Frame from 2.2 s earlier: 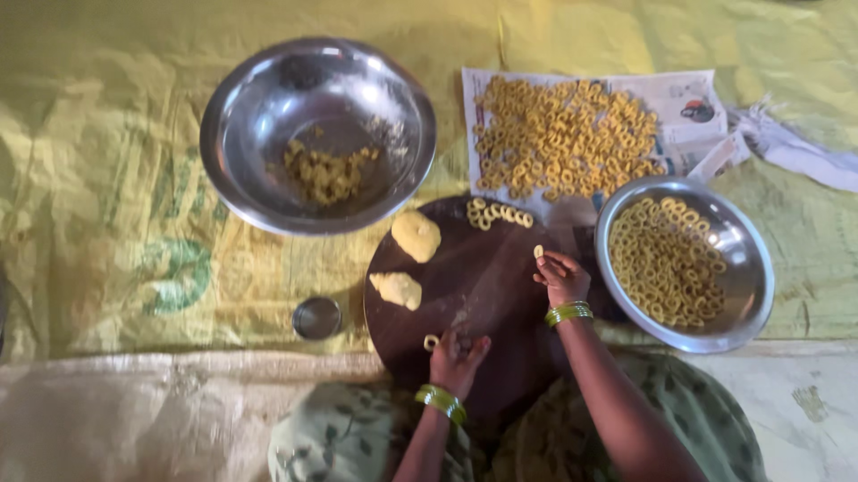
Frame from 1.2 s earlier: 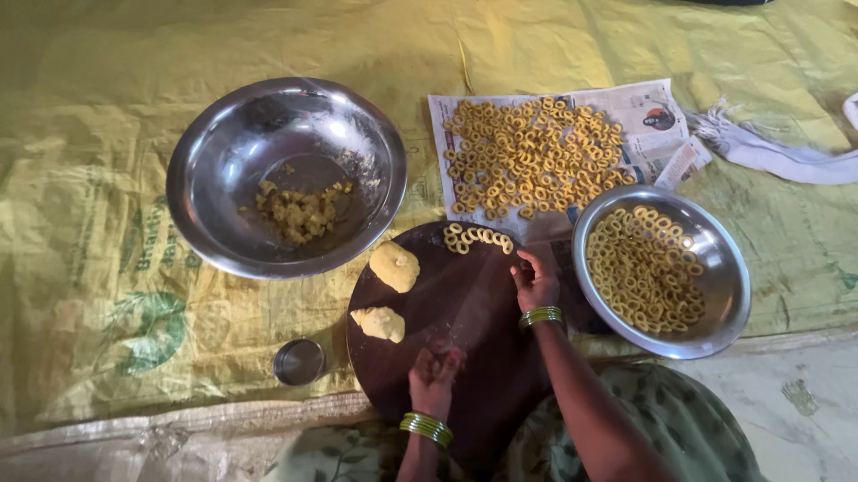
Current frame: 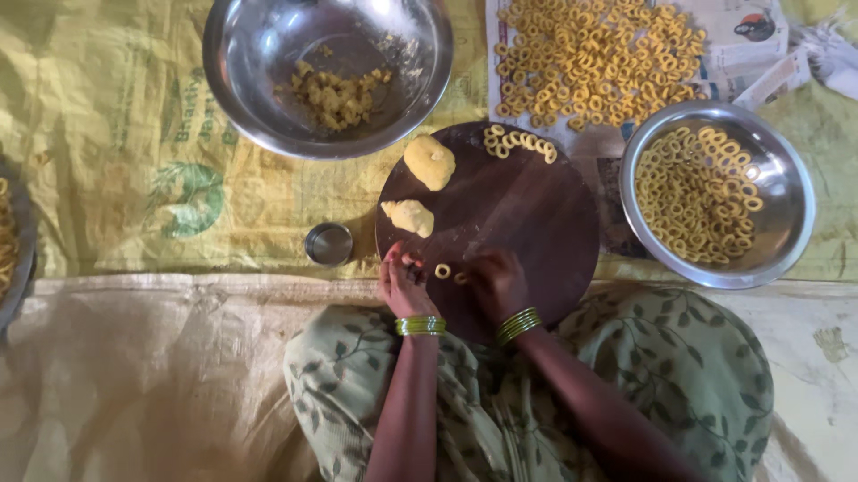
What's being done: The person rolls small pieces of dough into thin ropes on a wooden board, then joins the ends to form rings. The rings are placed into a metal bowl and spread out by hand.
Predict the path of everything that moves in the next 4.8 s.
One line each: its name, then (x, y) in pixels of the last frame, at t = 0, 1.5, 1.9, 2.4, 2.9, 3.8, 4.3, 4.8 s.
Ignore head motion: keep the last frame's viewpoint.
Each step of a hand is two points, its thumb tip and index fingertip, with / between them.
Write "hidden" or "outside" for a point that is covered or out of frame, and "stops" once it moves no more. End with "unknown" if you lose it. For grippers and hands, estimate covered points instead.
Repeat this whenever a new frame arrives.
small dough ring: (461, 278) (564, 156) stops
small dough ring: (442, 270) (442, 270) (442, 270) (478, 269) (550, 208) (566, 168) (568, 165) (574, 160)
left hand: (390, 256)/(396, 246) (406, 243)/(407, 236) (440, 264)/(437, 255) (476, 269)/(461, 261) (496, 306)/(464, 248) (475, 311)/(460, 247) (499, 325)/(458, 250) (494, 324)/(457, 251)
right hand: (471, 276)/(470, 270) (545, 211)/(549, 194) (526, 244)/(527, 230) (484, 269)/(482, 255) (554, 208)/(555, 201) (567, 173)/(574, 167) (567, 175)/(571, 166) (527, 182)/(536, 167)

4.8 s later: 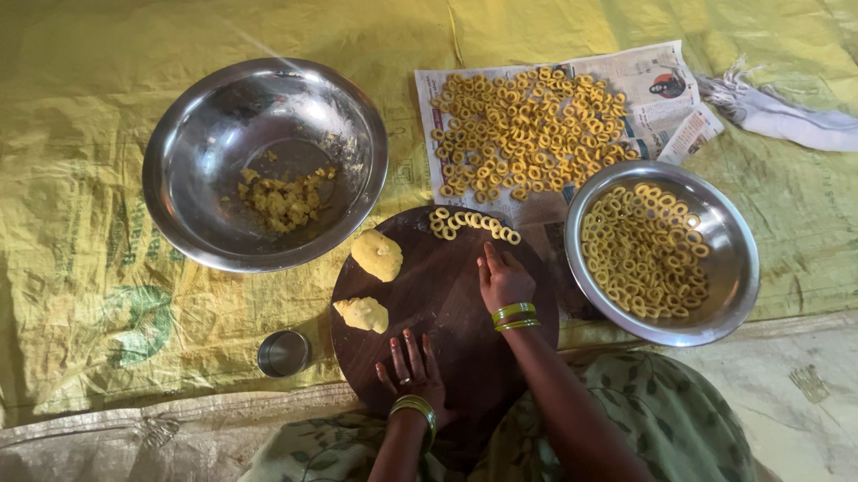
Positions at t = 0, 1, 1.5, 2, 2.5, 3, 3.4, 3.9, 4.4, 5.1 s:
smaller steel bowl: (661, 253) (661, 253) (661, 253) (661, 253) (661, 253) (669, 234) (675, 236) (590, 237) (485, 366) (478, 372)
pile of dough rings: (645, 252) (645, 252) (645, 252) (645, 252) (645, 252) (650, 233) (653, 233) (572, 233) (477, 362) (482, 374)
right hand: (479, 259)/(486, 243) (478, 256)/(493, 238) (481, 258)/(492, 241) (484, 266)/(488, 247) (492, 292)/(491, 274) (705, 284)/(723, 309) (688, 271)/(679, 274) (640, 287)/(640, 286) (563, 320)/(559, 327) (567, 298)/(561, 299)

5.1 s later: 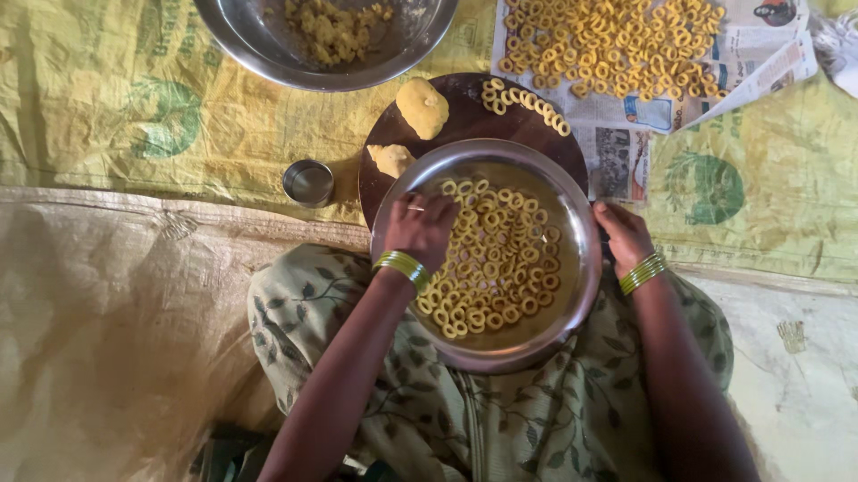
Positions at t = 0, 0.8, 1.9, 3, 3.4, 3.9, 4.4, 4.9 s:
pile of dough rings: (491, 256) (490, 257) (477, 251) (481, 259) (478, 257) (480, 257) (475, 265) (475, 242)
left hand: (444, 219)/(453, 203) (453, 238)/(457, 231) (440, 263)/(452, 239) (444, 250)/(471, 220) (437, 235)/(438, 209) (466, 330)/(453, 249) (481, 289)/(459, 247) (458, 261)/(454, 231)
right hand: (598, 209)/(589, 209) (609, 209)/(609, 203) (473, 291)/(471, 241) (527, 254)/(518, 221) (532, 251)/(518, 206) (521, 322)/(505, 254) (491, 293)/(486, 249) (512, 269)/(509, 224)

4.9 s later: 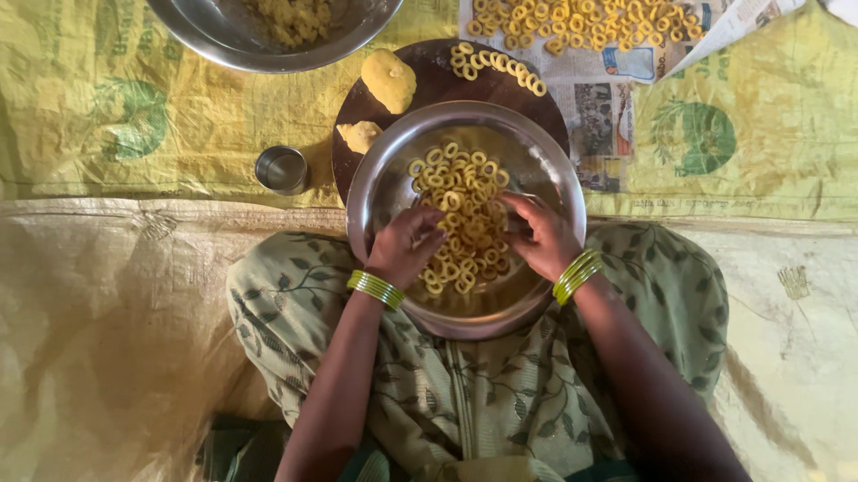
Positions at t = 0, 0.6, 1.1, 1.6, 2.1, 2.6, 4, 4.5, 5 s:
pile of dough rings: (461, 220) (460, 221) (462, 197) (461, 204) (459, 226) (485, 206) (464, 246) (472, 265) (477, 244)
left hand: (445, 241)/(439, 210) (451, 292)/(439, 254) (428, 226)/(416, 180) (405, 220)/(405, 188) (419, 255)/(406, 214) (485, 185)/(457, 143) (450, 217)/(425, 193) (447, 234)/(449, 228) (434, 205)/(456, 209)
right hand: (502, 244)/(495, 198) (466, 280)/(466, 244) (527, 214)/(505, 183) (525, 225)/(525, 177) (525, 239)/(532, 207) (494, 224)/(521, 171) (494, 207)/(476, 180) (481, 230)/(476, 234) (528, 198)/(488, 204)

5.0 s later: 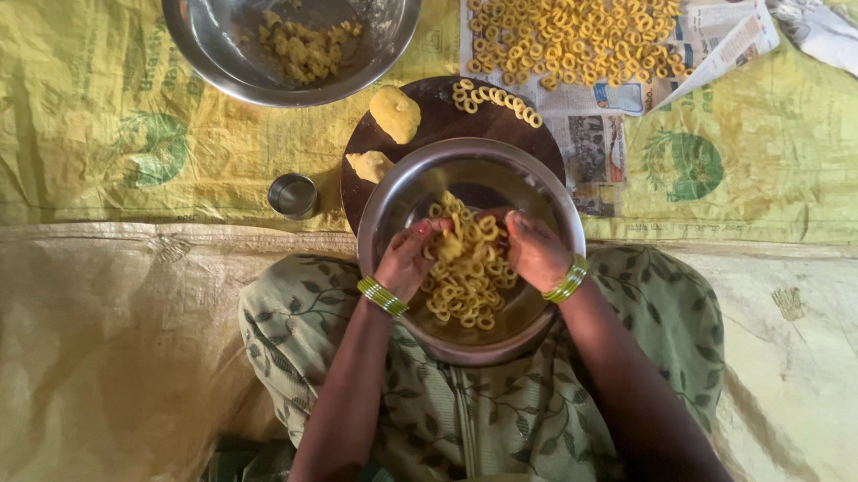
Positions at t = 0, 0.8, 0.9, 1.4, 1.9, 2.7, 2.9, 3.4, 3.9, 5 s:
pile of dough rings: (465, 261) (463, 264) (462, 262) (468, 280) (463, 265) (454, 264) (462, 269) (464, 269) stops
left hand: (425, 224)/(446, 228) (454, 267)/(432, 245) (456, 283)/(424, 239) (455, 267)/(450, 257) (431, 232)/(440, 245) (417, 225)/(421, 226) (450, 253)/(448, 247) (440, 263)/(439, 259) (451, 259)/(443, 251) (444, 243)/(447, 235)
right hand: (512, 217)/(476, 223) (514, 255)/(510, 228) (525, 269)/(501, 220) (479, 306)/(463, 247) (484, 270)/(462, 227) (508, 240)/(503, 221) (489, 256)/(477, 244) (506, 229)/(502, 221) (499, 241)/(497, 230) (511, 243)/(514, 228)

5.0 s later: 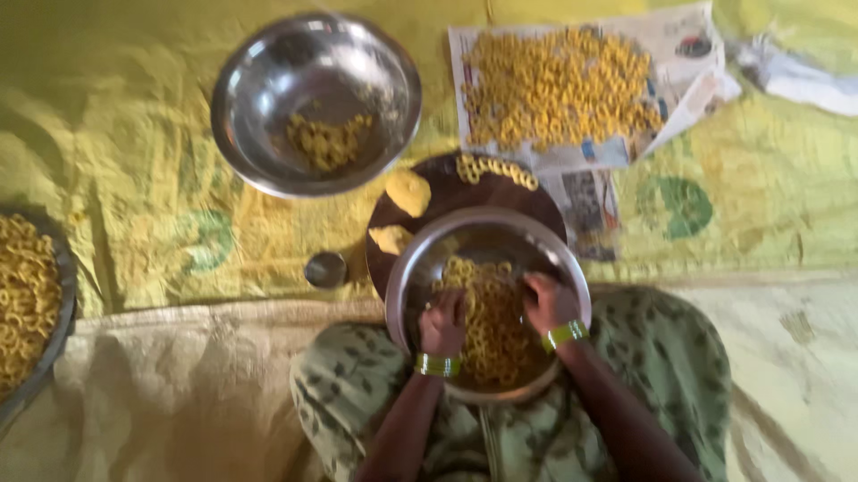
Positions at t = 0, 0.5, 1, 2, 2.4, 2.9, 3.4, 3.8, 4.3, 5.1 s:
pile of dough rings: (487, 319) (483, 321) (484, 326) (471, 301) (464, 305) (467, 304) (466, 304) (482, 300) (481, 298) (472, 303)
left hand: (461, 299)/(463, 291) (444, 307)/(444, 292) (444, 313)/(452, 289) (401, 310)/(378, 281) (400, 315)/(372, 282) (402, 313)/(378, 276) (410, 310)/(401, 275) (483, 320)/(458, 275) (483, 317)/(448, 274) (391, 293)/(378, 269)
right hand: (524, 292)/(525, 278) (531, 305)/(525, 292) (530, 317)/(520, 288) (524, 348)/(511, 329) (512, 304)/(499, 283) (516, 305)/(510, 273) (509, 314)/(509, 269) (509, 306)/(505, 274) (503, 316)/(505, 275) (519, 299)/(522, 263)

